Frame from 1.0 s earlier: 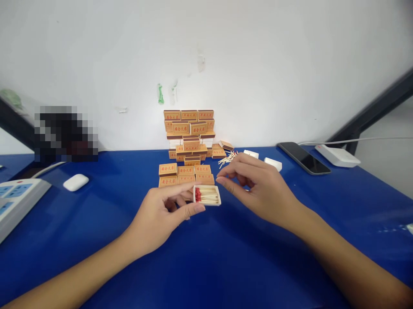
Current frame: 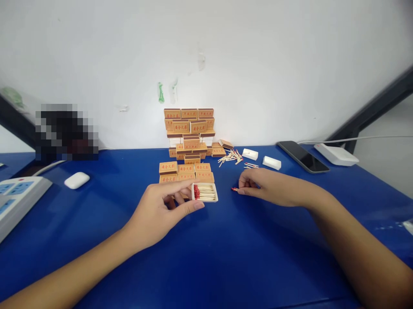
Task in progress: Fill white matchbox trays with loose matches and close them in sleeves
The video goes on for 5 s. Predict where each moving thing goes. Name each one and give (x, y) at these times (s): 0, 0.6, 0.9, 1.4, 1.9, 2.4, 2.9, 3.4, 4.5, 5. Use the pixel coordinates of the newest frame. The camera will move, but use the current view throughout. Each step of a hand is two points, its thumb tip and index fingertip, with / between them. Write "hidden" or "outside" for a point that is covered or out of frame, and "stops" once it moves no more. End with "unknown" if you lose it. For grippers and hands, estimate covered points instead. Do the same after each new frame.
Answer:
red-tipped matches: (237, 190) (226, 183) (207, 200) (206, 201) hidden hidden hidden hidden hidden hidden
right hand: (236, 191)/(243, 193) (227, 185)/(232, 189) (214, 201)/(217, 204) (214, 201)/(212, 207) (257, 157)/(260, 162) (246, 168)/(249, 172) (250, 164)/(249, 170) stops

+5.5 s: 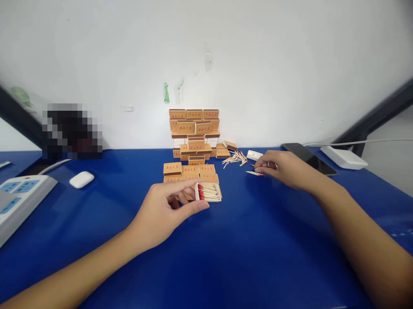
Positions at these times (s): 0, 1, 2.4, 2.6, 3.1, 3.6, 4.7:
small bunch of red-tipped matches: (255, 173) (253, 171) (235, 169) (233, 173) (214, 181) (206, 182) (207, 186)
right hand: (254, 168)/(258, 173) (248, 170)/(253, 174) (239, 171)/(232, 171) (231, 171)/(230, 171) (217, 178)/(218, 176) (213, 184)/(213, 183) (216, 191)/(215, 191)

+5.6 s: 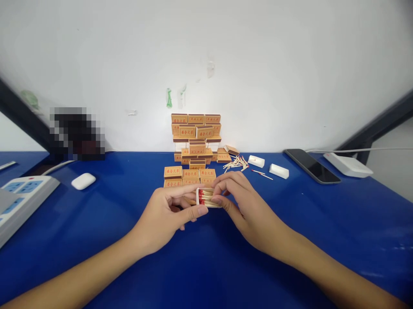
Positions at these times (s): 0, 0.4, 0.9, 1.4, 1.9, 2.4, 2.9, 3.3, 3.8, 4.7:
pair of red-tipped matches: (263, 174) (263, 174) (263, 174) (263, 174) (263, 174) (263, 174) (263, 174) (260, 175) (256, 173) (211, 199)
left hand: (210, 208)/(207, 186) (208, 206)/(206, 185) (208, 204)/(205, 184) (210, 209)/(207, 188) (211, 209)/(208, 188) (214, 214)/(213, 190) (211, 210)/(207, 190) (212, 212)/(209, 191) (212, 213)/(209, 193) (214, 215)/(213, 196)
right hand: (216, 194)/(216, 202) (218, 193)/(215, 195) (219, 196)/(218, 199) (218, 195)/(217, 201) (217, 198)/(216, 202) (219, 197)/(216, 200) (256, 166)/(256, 170) (266, 176)/(268, 182) (258, 173)/(260, 174) (220, 196)/(220, 201)

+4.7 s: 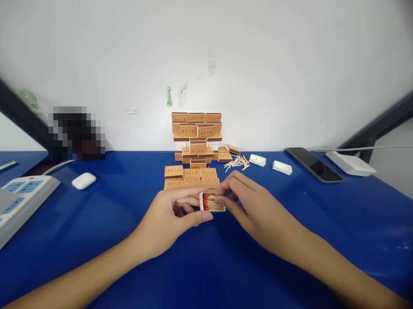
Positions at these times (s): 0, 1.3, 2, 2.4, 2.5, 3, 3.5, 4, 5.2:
white matchbox tray with matches: (212, 203) (212, 205) (209, 195) (210, 199) (211, 200) (208, 193) (208, 193) (210, 199) (210, 187)
single red-tipped match: hidden hidden hidden (248, 161) (248, 161) (231, 166) (208, 189) hidden hidden
left hand: (215, 214)/(214, 195) (219, 217)/(219, 197) (210, 207)/(206, 186) (211, 211)/(208, 190) (212, 212)/(208, 191) (207, 204)/(206, 184) (208, 204)/(205, 182) (211, 212)/(211, 187) (188, 186)/(187, 171)
right hand: (221, 195)/(221, 200) (217, 199)/(219, 204) (267, 155)/(265, 158) (251, 159)/(249, 158) (251, 159)/(248, 160) (235, 168)/(236, 168) (218, 191)/(213, 190) (219, 196)/(218, 199) (217, 196)/(217, 180)

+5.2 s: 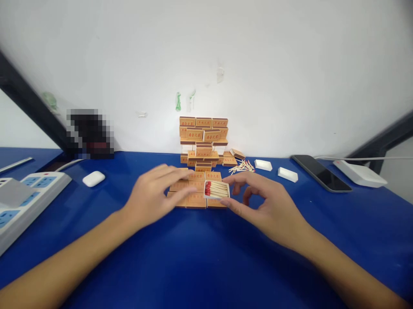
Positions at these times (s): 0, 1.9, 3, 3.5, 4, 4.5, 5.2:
white matchbox tray with matches: (217, 190) (286, 144) (225, 182) (225, 185) (226, 187) stops
orange matchbox sleeve: (230, 160) hidden (199, 183) (200, 184) (203, 187) stops
right hand: (223, 199)/(224, 184) (288, 149)/(291, 145) (233, 191)/(233, 177) (232, 197)/(232, 181) (232, 196)/(233, 182) (237, 199)/(223, 190) (238, 198)/(223, 184)

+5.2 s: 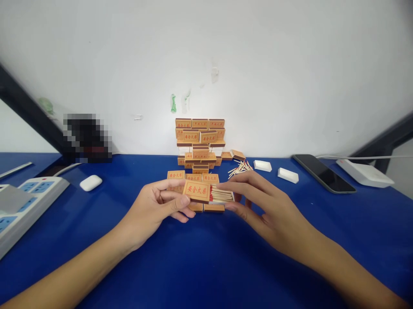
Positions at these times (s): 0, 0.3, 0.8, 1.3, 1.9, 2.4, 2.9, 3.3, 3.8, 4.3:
orange matchbox sleeve: (197, 191) (196, 190) (196, 190) (195, 189) (199, 193) (203, 199) (205, 199) (206, 201) (215, 209) (204, 197)
left hand: (194, 195)/(191, 182) (193, 195)/(190, 185) (195, 195)/(191, 186) (190, 186)/(192, 182) (195, 192)/(191, 185) (200, 199)/(195, 191) (201, 200)/(195, 193) (203, 202)/(198, 196) (211, 211)/(210, 198) (199, 198)/(202, 185)
right hand: (231, 204)/(216, 189) (230, 201)/(220, 188) (228, 200)/(224, 182) (222, 199)/(219, 181) (219, 197)/(218, 184) (217, 203)/(215, 190) (220, 194)/(213, 186) (219, 195)/(212, 187) (212, 220)/(221, 180) (225, 200)/(206, 183)

